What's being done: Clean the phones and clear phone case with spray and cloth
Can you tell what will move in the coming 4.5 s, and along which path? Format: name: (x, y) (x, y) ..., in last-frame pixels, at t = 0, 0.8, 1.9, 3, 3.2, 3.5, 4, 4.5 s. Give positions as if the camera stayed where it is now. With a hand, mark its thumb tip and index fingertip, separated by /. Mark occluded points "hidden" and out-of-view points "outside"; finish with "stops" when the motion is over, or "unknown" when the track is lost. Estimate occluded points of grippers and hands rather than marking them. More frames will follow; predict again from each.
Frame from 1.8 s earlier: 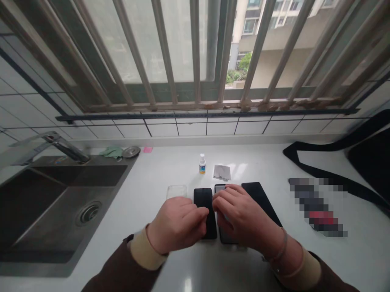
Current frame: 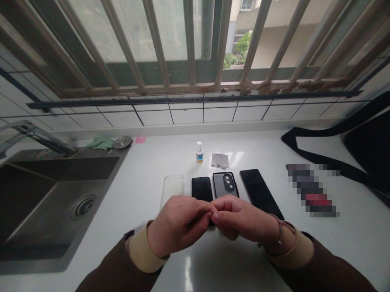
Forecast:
gray cleaning cloth: (219, 161) (219, 161) (214, 163) (185, 177) (185, 182) (180, 180) (193, 189) (191, 229)
small white spray bottle with blue label: (199, 154) (199, 154) (199, 154) (199, 154) (199, 154) (201, 156) (181, 191) (181, 209)
clear spray bottle cap: (199, 145) (199, 145) (199, 145) (199, 145) (198, 150) (195, 158) (188, 175) (203, 167)
left hand: (209, 214)/(216, 217) (193, 195)/(196, 197) (191, 195)/(197, 197) (181, 171)/(188, 174) (180, 171)/(179, 162) (175, 171)/(180, 167) (181, 175)/(191, 179) (195, 201)/(192, 212)
right hand: (209, 217)/(219, 226) (214, 209)/(210, 211) (219, 157)/(221, 159) (200, 154)/(199, 153) (201, 150)/(194, 139) (203, 149)/(201, 150) (180, 173)/(188, 173) (190, 152)/(192, 155)

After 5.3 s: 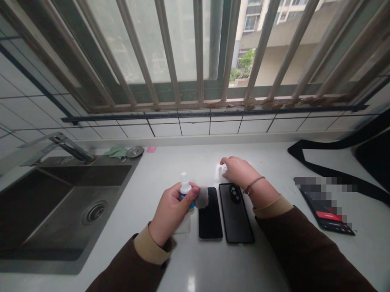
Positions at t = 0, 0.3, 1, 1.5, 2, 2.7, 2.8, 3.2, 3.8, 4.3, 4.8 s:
small white spray bottle with blue label: (186, 193) (184, 194) (192, 183) (207, 187) (222, 195) hidden hidden hidden (230, 177) (200, 174) (195, 173)
left hand: (199, 188)/(199, 192) (197, 191)/(194, 193) (199, 191)/(206, 193) (195, 184)/(208, 188) (198, 187)/(195, 174) (186, 181)/(200, 178) (185, 181)/(200, 178) (182, 179)/(199, 177) (196, 185)/(195, 179) (196, 182)/(208, 179) (193, 180)/(200, 183)
right hand: (225, 170)/(221, 164) (186, 191)/(190, 181) (192, 179)/(187, 162) (203, 192)/(198, 172) (217, 196)/(211, 177) (212, 202)/(200, 186) (212, 202)/(201, 188) (211, 202)/(201, 185) (220, 179)/(222, 175) (193, 182)/(193, 171) (223, 172)/(222, 175)

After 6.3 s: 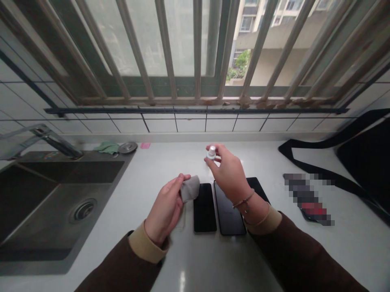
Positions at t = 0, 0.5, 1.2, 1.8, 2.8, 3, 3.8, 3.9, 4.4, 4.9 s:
gray cleaning cloth: (190, 188) (185, 185) (196, 181) (189, 209) hidden hidden (195, 192) (188, 201) (189, 216) (194, 192)
small white spray bottle with blue label: (211, 157) (214, 163) stops
clear spray bottle cap: (212, 149) (215, 157) stops
clear phone case: (180, 220) (180, 220) (180, 220) (181, 188) (202, 209) (207, 212) (198, 202) (193, 198) (186, 194) (192, 201)
left hand: (184, 175)/(191, 177) (180, 176)/(183, 173) (184, 178)/(180, 168) (170, 182)/(170, 185) (196, 185)/(199, 176) (197, 186)/(201, 176) (190, 182)/(197, 173) (184, 179)/(186, 171) (180, 175)/(182, 167) (186, 180)/(194, 173)
right hand: (206, 160)/(206, 150) (208, 162)/(213, 150) (204, 177)/(200, 182) (196, 202)/(194, 209) (214, 184)/(207, 174) (210, 192)/(200, 178) (201, 201)/(192, 197) (194, 210)/(184, 208) (194, 207)/(191, 212) (201, 202)/(189, 200)

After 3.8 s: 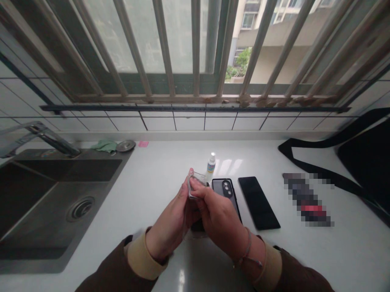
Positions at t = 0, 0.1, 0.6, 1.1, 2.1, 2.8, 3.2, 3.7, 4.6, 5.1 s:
gray cleaning cloth: (191, 191) (184, 201) (185, 215) (191, 191) (195, 187) (184, 218) (181, 217) (178, 216) (217, 177) (195, 198)
clear phone case: (195, 201) (190, 198) (182, 194) (188, 200) (189, 201) (180, 193) (193, 204) (178, 194) (188, 203) (174, 191)
left hand: (187, 182)/(194, 172) (180, 178)/(184, 170) (177, 174)/(179, 165) (182, 179)/(191, 171) (181, 178)/(188, 170) (170, 176)/(174, 167) (186, 181)/(193, 174) (169, 174)/(175, 168) (182, 178)/(192, 182) (164, 176)/(173, 177)
right hand: (198, 201)/(189, 196) (191, 210)/(180, 208) (190, 206)/(187, 212) (198, 202)/(186, 199) (201, 199)/(189, 192) (184, 214)/(178, 218) (215, 183)/(210, 174) (187, 227)/(176, 225) (225, 172)/(219, 174) (197, 195)/(190, 193)

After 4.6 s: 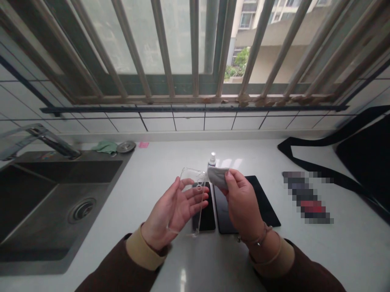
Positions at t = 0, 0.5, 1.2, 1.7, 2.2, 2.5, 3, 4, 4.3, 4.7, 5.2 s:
gray cleaning cloth: (218, 177) (197, 197) (187, 212) (216, 173) (211, 179) (194, 186) (185, 204) (207, 188) (198, 198) (198, 197) (192, 191)
clear phone case: (190, 202) (175, 191) (156, 182) (194, 210) (192, 215) (188, 214) (188, 207) (190, 203) (188, 207) (183, 214) (189, 228)
left hand: (182, 178)/(193, 182) (165, 177)/(174, 177) (177, 186)/(144, 179) (192, 183)/(205, 188) (196, 189)/(209, 195) (188, 184)/(210, 197) (189, 183)/(198, 185) (183, 181)/(191, 178) (185, 180)/(193, 180) (188, 182)/(203, 186) (190, 183)/(208, 187)
right hand: (226, 172)/(219, 173) (198, 195)/(191, 193) (191, 200)/(189, 204) (223, 178)/(216, 173) (219, 178)/(212, 177) (205, 199)/(193, 196) (190, 229)/(180, 230) (214, 181)/(207, 180) (204, 193)/(196, 192) (203, 190)/(197, 189) (202, 201)/(190, 194)

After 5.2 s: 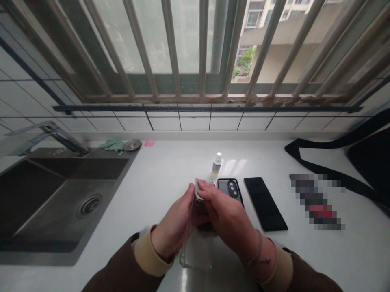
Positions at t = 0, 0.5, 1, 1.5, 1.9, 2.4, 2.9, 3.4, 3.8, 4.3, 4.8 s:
gray cleaning cloth: (199, 191) (179, 225) (188, 204) (187, 208) (186, 207) (191, 199) (185, 211) (196, 188) (212, 178) (211, 177) (200, 198)
clear phone case: (195, 227) (185, 208) (186, 213) (188, 203) (192, 204) (194, 204) (184, 195) (199, 206) (202, 215) (197, 207) (180, 193)
left hand: (196, 183)/(214, 187) (182, 179)/(193, 178) (189, 180)/(205, 183) (184, 180)/(199, 179) (186, 180)/(196, 176) (185, 177)/(197, 173) (175, 174)/(180, 169) (191, 179)/(200, 172) (204, 188)/(211, 181) (192, 182)/(198, 177) (169, 171)/(167, 162)
right hand: (208, 201)/(196, 193) (191, 242)/(176, 242) (199, 217)/(186, 212) (195, 222)/(181, 218) (198, 216)/(183, 209) (201, 210)/(186, 203) (199, 218)/(182, 214) (210, 201)/(195, 193) (217, 187)/(207, 180) (218, 185)/(211, 178) (204, 195)/(197, 197)

